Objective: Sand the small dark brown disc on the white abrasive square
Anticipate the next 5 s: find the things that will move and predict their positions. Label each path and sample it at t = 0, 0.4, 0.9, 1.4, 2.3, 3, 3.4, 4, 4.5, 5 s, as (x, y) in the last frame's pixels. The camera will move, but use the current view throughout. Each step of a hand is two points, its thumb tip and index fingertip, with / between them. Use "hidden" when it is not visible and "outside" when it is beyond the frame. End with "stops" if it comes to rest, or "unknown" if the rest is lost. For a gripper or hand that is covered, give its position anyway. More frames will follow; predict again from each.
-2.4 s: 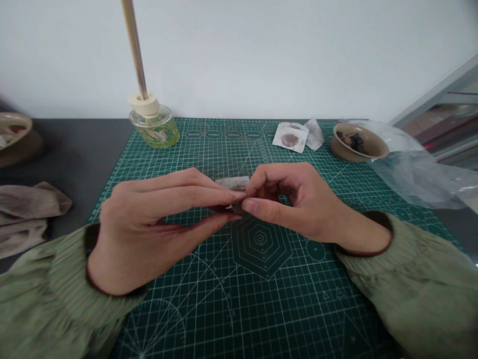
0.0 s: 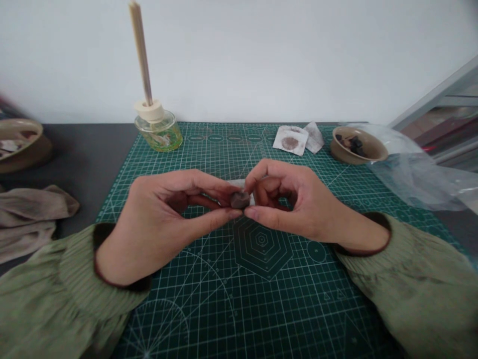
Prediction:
small dark brown disc: (240, 200) (240, 202) (240, 203) (240, 204) (241, 202) (247, 186) (238, 196) (239, 198) stops
left hand: (242, 209)/(238, 197) (249, 213)/(239, 199) (248, 213)/(236, 197) (245, 215)/(238, 198) (247, 209)/(241, 196) (230, 209)/(237, 196) (231, 208)/(239, 196) (230, 207)/(239, 200) stops
right hand: (232, 237)/(246, 199) (233, 235)/(247, 203) (232, 233)/(249, 204) (232, 231)/(248, 204) (236, 230)/(246, 194) (242, 196)/(249, 186) (244, 201)/(238, 194) (240, 199)/(236, 197) stops

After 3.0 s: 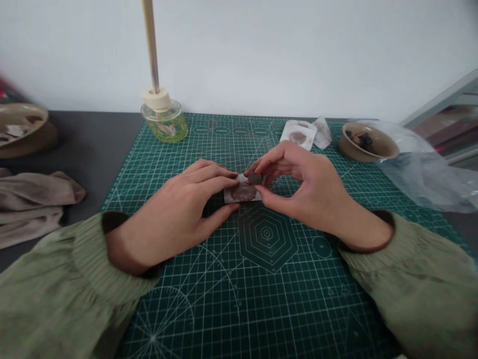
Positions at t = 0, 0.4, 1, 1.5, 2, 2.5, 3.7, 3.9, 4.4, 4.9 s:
small dark brown disc: (254, 178) (243, 189) (244, 191) (243, 190) (244, 194) (244, 191) (239, 195) (246, 187) (247, 197) (250, 176)
left hand: (235, 202)/(242, 190) (236, 201)/(245, 190) (236, 200)/(244, 193) (236, 198)/(241, 193) (236, 196)/(239, 190) (231, 196)/(240, 193) (232, 198)/(245, 192) (231, 198)/(243, 195) (232, 200)/(242, 194) (237, 196)/(243, 180)
right hand: (249, 189)/(256, 179) (249, 194)/(243, 187) (245, 193)/(241, 190) (242, 193)/(240, 191) (242, 194)/(239, 191) (245, 195)/(244, 190) (244, 195)/(241, 192) (244, 192)/(244, 188) (241, 197)/(241, 192) (241, 199)/(251, 177)

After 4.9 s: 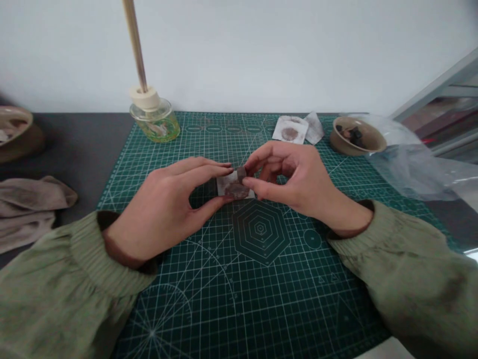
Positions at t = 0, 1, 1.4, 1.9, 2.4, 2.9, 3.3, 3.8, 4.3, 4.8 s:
small dark brown disc: (242, 174) (240, 188) (240, 188) (240, 189) (240, 189) (239, 189) (239, 190) (239, 192) (248, 169) (240, 186)
left hand: (230, 194)/(237, 178) (233, 192)/(236, 186) (231, 191)/(237, 187) (229, 192)/(239, 189) (231, 190)/(239, 191) (232, 192)/(239, 186) (231, 192)/(235, 189) (229, 192)/(234, 188) (230, 193)/(233, 175) (232, 199)/(238, 186)
right hand: (233, 197)/(243, 174) (235, 217)/(240, 184) (236, 217)/(240, 184) (236, 217)/(239, 185) (236, 216)/(239, 183) (235, 220)/(238, 184) (236, 219)/(237, 184) (236, 221)/(239, 185) (242, 183)/(241, 172) (239, 193)/(241, 187)

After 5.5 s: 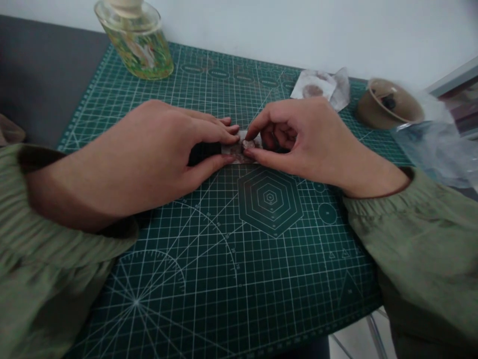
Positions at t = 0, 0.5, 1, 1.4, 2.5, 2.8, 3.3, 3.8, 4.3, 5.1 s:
small dark brown disc: (248, 147) (249, 145) (256, 148) (243, 147) (256, 154) (254, 145) (254, 133) (257, 130) (257, 133) (260, 134)
left hand: (238, 148)/(242, 141) (235, 159)/(234, 141) (238, 149)/(241, 144) (231, 152)/(240, 146) (233, 160)/(246, 149) (232, 158)/(246, 148) (241, 134)/(254, 128) (241, 130)/(254, 127) (243, 134)/(243, 129) (242, 134)/(253, 136)
right hand: (243, 151)/(248, 148) (247, 149)/(248, 148) (247, 153)/(251, 152) (241, 151)/(246, 150) (247, 157)/(249, 156) (239, 160)/(244, 148) (255, 187)/(261, 123) (268, 179)/(264, 116) (264, 174)/(264, 119) (267, 175)/(272, 115)

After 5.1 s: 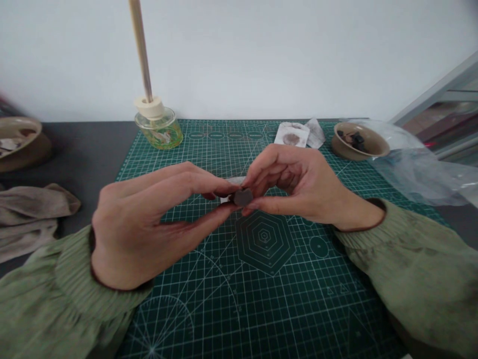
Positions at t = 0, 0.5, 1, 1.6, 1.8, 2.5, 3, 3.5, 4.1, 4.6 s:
left hand: (232, 196)/(238, 199) (232, 197)/(240, 199) (231, 198)/(245, 194) (231, 196)/(236, 193) (233, 197)/(238, 194) (232, 199)/(241, 199) (229, 199)/(242, 197) (229, 196)/(236, 195) (230, 191)/(232, 191) (232, 194)/(232, 191)
right hand: (250, 228)/(248, 187) (248, 228)/(249, 187) (248, 230)/(248, 188) (248, 234)/(248, 188) (249, 231)/(248, 188) (237, 209)/(244, 184) (239, 219)/(244, 184) (242, 223)/(238, 182) (248, 227)/(244, 186) (246, 224)/(243, 187)

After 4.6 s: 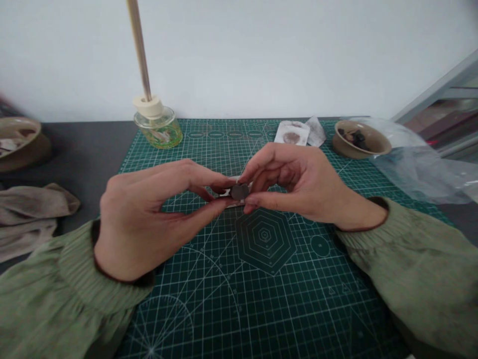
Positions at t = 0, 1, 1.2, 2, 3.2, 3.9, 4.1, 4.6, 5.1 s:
left hand: (232, 192)/(232, 190) (226, 201)/(238, 192) (227, 200)/(239, 193) (229, 202)/(238, 190) (238, 205)/(237, 192) (233, 205)/(236, 193) (230, 203)/(235, 189) (231, 194)/(239, 185) (228, 196)/(239, 193)
right hand: (246, 223)/(243, 186) (242, 198)/(236, 192) (241, 198)/(240, 194) (241, 198)/(240, 195) (236, 196)/(237, 193) (239, 193)/(240, 190) (235, 199)/(237, 188) (244, 225)/(238, 184) (218, 220)/(240, 183)

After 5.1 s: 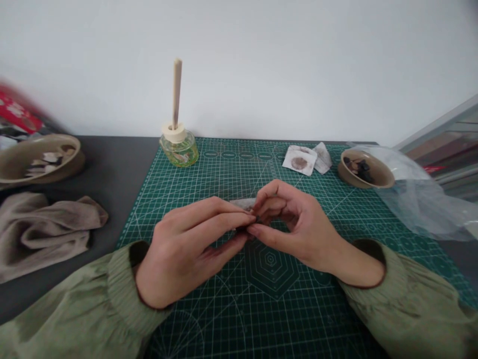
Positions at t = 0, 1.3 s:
right hand: (234, 249)/(254, 213) (242, 255)/(249, 210)

